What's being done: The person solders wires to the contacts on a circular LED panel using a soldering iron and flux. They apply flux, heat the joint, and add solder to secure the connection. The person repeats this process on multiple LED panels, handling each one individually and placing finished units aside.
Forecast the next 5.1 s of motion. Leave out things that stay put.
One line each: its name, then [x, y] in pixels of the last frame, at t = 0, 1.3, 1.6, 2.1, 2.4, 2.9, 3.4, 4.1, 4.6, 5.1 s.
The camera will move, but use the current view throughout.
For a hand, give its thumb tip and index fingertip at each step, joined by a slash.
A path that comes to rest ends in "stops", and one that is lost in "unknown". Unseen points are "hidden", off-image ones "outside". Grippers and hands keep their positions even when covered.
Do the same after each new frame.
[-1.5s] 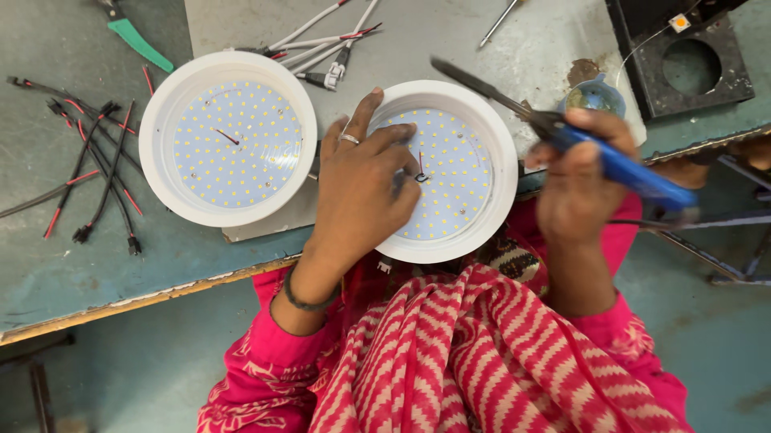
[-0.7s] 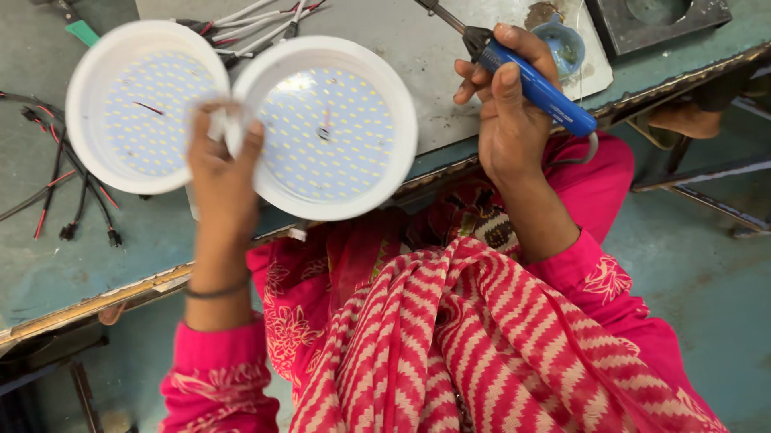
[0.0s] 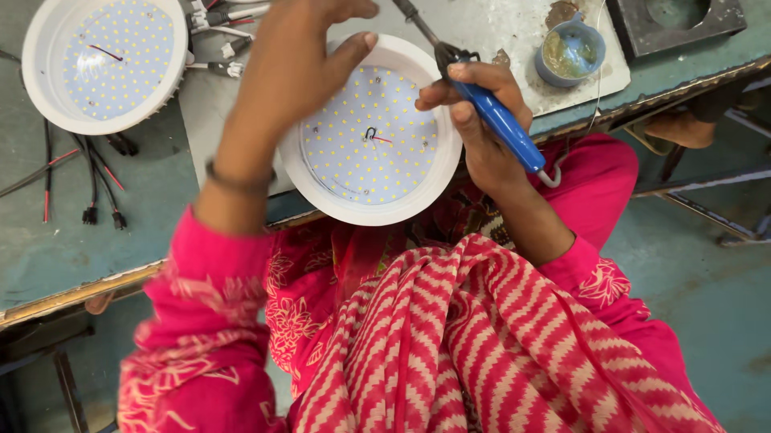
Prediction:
round white LED panel: [371, 130] [390, 104] [384, 79] [372, 74] [367, 77] [345, 87] [353, 62] stops
blue soldering iron: [464, 78] [481, 84] [477, 81] [458, 98] [578, 61] outside outside [447, 17] [450, 17] outside
small blue flux cup: [570, 54] [570, 54] [570, 54] [570, 54] [570, 54] [537, 52] [462, 100] [434, 98] [426, 92] [435, 62]
left hand: [369, 48]/[367, 19] [383, 119]/[389, 105] [384, 104]/[382, 93] [372, 89]/[367, 86] [366, 99]/[362, 94] [348, 99]/[337, 98] [345, 81]/[342, 75] [344, 81]/[340, 80] [343, 78]/[339, 73] [344, 75]/[336, 71]
right hand: [462, 110]/[462, 72] [461, 117]/[476, 88] [446, 121]/[468, 103] [443, 126]/[460, 107] [539, 109]/[573, 86] [492, 47]/outside [406, 107]/[436, 20] [396, 116]/[413, 41] [397, 114]/[415, 42] [415, 90]/[450, 0]

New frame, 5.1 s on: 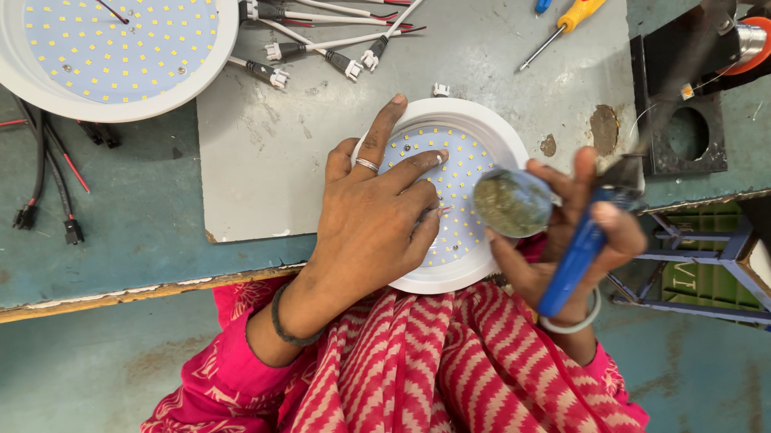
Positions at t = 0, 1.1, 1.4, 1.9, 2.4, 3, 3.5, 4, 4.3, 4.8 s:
blue soldering iron: [614, 195] [664, 233] [597, 272] [572, 269] [589, 273] [576, 277] [580, 275] [575, 277] [582, 276] [603, 270]
small blue flux cup: [512, 202] [592, 174] stops
right hand: [493, 232]/[596, 213] [648, 272]/[691, 241] [623, 281]/[649, 267] [575, 272]/[600, 259] [597, 271]/[635, 266] [573, 275]/[579, 257] [580, 277]/[600, 261] [571, 274]/[575, 258] [582, 274]/[592, 260] [619, 277]/[635, 266]

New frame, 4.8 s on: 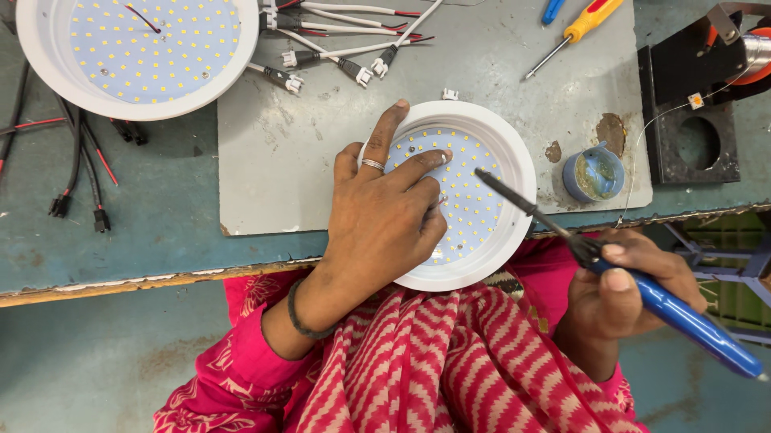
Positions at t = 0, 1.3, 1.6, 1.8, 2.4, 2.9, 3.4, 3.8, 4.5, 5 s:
round white LED panel: [140, 36] [140, 36] [214, 84] [264, 116] [411, 210] [449, 212] [441, 185] [443, 188] [439, 194] [419, 192]
blue soldering iron: [608, 265] hidden [642, 211] [635, 220] [600, 238] [521, 211] [530, 168] [529, 172] [523, 184] [693, 199]
right hand: [625, 270]/[642, 260] [651, 246]/[628, 235] [653, 252]/[625, 238] [641, 262]/[629, 230] [566, 269]/[601, 251] [499, 242]/[521, 229] [503, 213]/[528, 182] [503, 215]/[526, 187] [500, 226]/[521, 200] [579, 212]/[682, 198]

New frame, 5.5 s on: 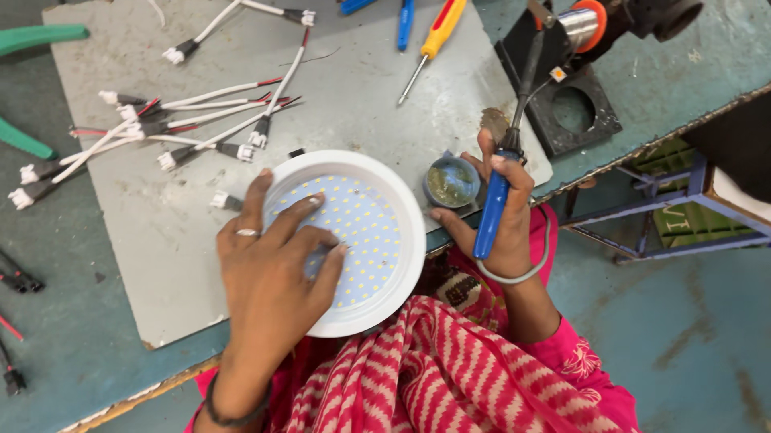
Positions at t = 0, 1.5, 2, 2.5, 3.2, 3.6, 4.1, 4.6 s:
round white LED panel: [334, 243] [367, 219] [366, 219] [369, 219] [380, 218] stops
blue soldering iron: [507, 154] [469, 177] [467, 183] [607, 135] [620, 159] [562, 227] [526, 226] [513, 238]
small blue flux cup: [453, 183] [403, 223] [400, 228] [508, 158] [513, 152] stops
left hand: [337, 252]/[329, 242] [363, 228]/[361, 212] [360, 227]/[358, 212] [364, 229]/[359, 217] stops
right hand: [435, 214]/[494, 165] [406, 254]/[448, 211] [407, 261]/[445, 216] [498, 194]/[593, 152] [571, 183]/[624, 154] [597, 229]/[603, 204] [536, 218]/[555, 205] [501, 231]/[516, 220]

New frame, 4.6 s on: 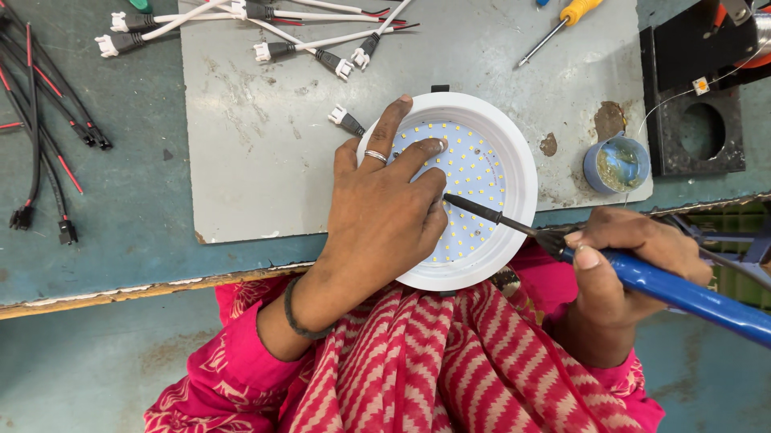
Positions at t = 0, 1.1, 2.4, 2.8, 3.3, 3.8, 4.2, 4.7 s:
round white LED panel: [446, 191] [449, 192] [422, 197] [364, 190] [324, 170] [330, 164] [401, 212] [396, 211]
blue soldering iron: [590, 257] [605, 261] [672, 244] [665, 257] [590, 217] [612, 219] [662, 227] [656, 227]
left hand: [435, 201]/[431, 187] [433, 203]/[433, 187] [417, 203]/[409, 194] [355, 201]/[345, 192] [318, 184]/[312, 175] [320, 176]/[312, 172] [349, 169]/[343, 153] [365, 267]/[336, 257]
right hand: [584, 246]/[596, 239] [607, 247]/[638, 241] [688, 227]/[672, 231] [677, 247]/[661, 244] [583, 201]/[582, 198] [619, 201]/[611, 202] [714, 233]/[682, 229] [709, 247]/[667, 220]

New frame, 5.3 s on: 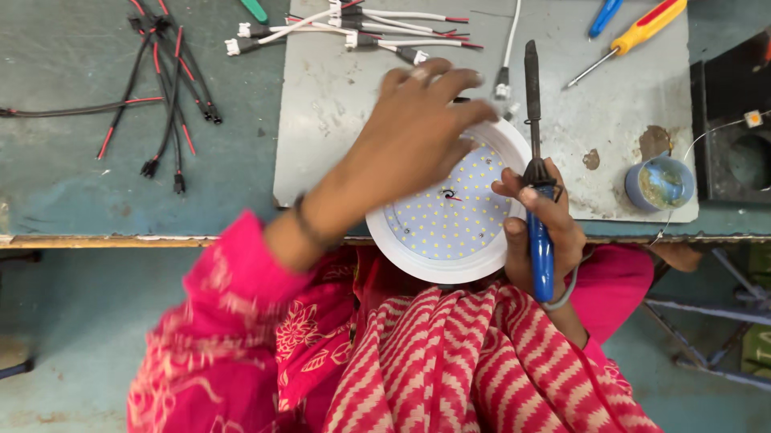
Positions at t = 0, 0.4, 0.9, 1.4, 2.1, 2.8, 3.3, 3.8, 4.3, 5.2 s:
round white LED panel: [448, 192] [454, 191] [454, 189] [432, 195] [438, 188] [444, 183] [446, 185] [447, 182] [447, 183] [466, 186]
blue soldering iron: [537, 183] [537, 181] [538, 184] [631, 201] [696, 172] [553, 162] [542, 162] [540, 160] [667, 164] [713, 190]
small blue flux cup: [659, 184] [659, 184] [659, 184] [659, 184] [584, 189] [484, 195] [476, 193] [476, 191] [561, 185] [628, 179]
left hand: [463, 148]/[487, 119] [459, 191]/[453, 142] [450, 188]/[450, 163] [436, 214]/[433, 207] [430, 202]/[431, 197] [430, 194]/[435, 193] [437, 190]/[431, 186] [435, 188]/[432, 184] [440, 189]/[433, 189] [446, 196]/[437, 191]
right hand: [512, 220]/[531, 189] [507, 217]/[526, 185] [506, 218]/[526, 187] [578, 228]/[611, 206] [542, 224]/[667, 188] [471, 231]/[529, 191] [460, 225]/[519, 193] [459, 224]/[515, 191] [532, 217]/[642, 191] [592, 199]/[706, 189]

